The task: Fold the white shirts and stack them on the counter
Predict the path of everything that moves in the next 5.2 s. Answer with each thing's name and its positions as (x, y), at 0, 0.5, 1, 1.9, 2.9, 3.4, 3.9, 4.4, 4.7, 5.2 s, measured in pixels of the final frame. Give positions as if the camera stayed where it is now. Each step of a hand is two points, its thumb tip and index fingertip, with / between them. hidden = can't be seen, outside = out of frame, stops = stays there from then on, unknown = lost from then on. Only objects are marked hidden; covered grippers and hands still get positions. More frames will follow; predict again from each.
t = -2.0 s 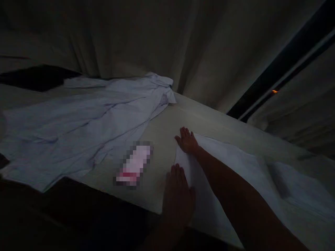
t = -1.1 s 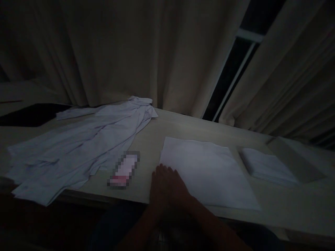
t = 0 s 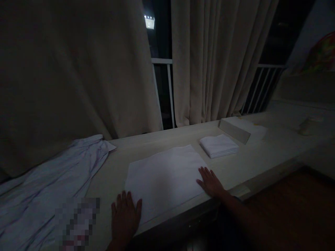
left hand: (141, 204)/(132, 194) (198, 205)/(196, 188) unknown
right hand: (198, 181)/(199, 170) (197, 180)/(200, 171) (199, 183)/(201, 174) (186, 156)/(193, 151) (172, 187)/(173, 174) (165, 186)/(167, 176) (159, 164)/(162, 158) (156, 159)/(160, 152) (146, 177)/(151, 166) (146, 164)/(151, 156)

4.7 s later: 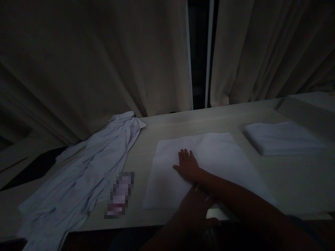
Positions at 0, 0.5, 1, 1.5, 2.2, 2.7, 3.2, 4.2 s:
right hand: (174, 163)/(180, 151) (175, 149)/(179, 139) (197, 146)/(202, 138) (195, 153)/(198, 141) (227, 187)/(230, 171) (227, 187)/(231, 171) (147, 213)/(146, 197) (148, 156)/(155, 147)

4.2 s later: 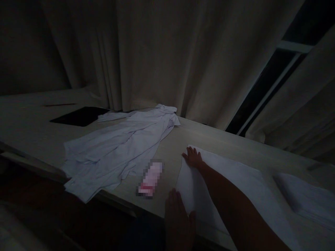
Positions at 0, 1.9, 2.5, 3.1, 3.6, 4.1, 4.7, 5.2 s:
partly folded white shirt: (228, 192) (226, 208) (257, 231) (216, 184) (225, 183) (224, 188) (229, 191) (229, 189)
left hand: (191, 210)/(179, 193) (161, 221)/(169, 211) (198, 187)/(189, 175) unknown
right hand: (184, 153)/(188, 147) outside outside (271, 165)/(272, 166) (290, 215)/(289, 220) (306, 247)/(307, 249) (260, 239)/(259, 219) (262, 232)/(265, 221)

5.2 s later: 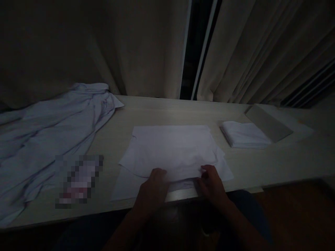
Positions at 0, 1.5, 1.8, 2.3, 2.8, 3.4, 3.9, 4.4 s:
left hand: (165, 183)/(167, 174) (177, 193)/(182, 188) (177, 192)/(181, 189) (180, 199)/(184, 192) (174, 188)/(176, 175) (177, 191)/(181, 175) (179, 192)/(184, 177) (159, 177)/(157, 165)
right hand: (200, 178)/(201, 170) (192, 192)/(187, 187) (192, 191)/(188, 183) (194, 192)/(191, 190) (199, 180)/(200, 171) (208, 172)/(209, 165) (203, 173)/(205, 162) (209, 165)/(211, 157)

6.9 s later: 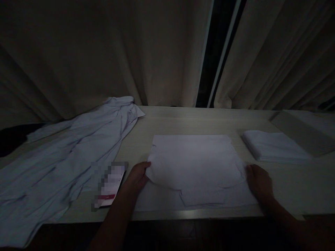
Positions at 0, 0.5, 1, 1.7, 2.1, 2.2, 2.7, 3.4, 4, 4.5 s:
right hand: (249, 168)/(249, 171) (249, 168)/(249, 171) (249, 168)/(249, 171) (249, 168)/(249, 172) (250, 165)/(251, 163) (238, 161)/(240, 154) (154, 153)/(154, 144) (148, 153)/(151, 144) (152, 162)/(153, 149) (255, 166)/(255, 164)

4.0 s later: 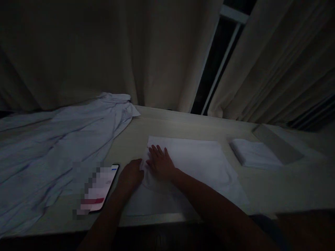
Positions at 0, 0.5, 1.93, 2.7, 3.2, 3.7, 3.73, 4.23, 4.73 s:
left hand: (142, 169)/(144, 160) (164, 173)/(160, 160) (163, 175)/(164, 164) (158, 175)/(161, 167) (164, 176)/(166, 166) (158, 176)/(162, 168) (159, 176)/(162, 168) (166, 175)/(166, 162) (165, 176)/(164, 165)
right hand: (149, 163)/(151, 150) (243, 171)/(243, 169) (233, 167)/(232, 170) (234, 169)/(231, 163) (232, 166)/(231, 165) unknown

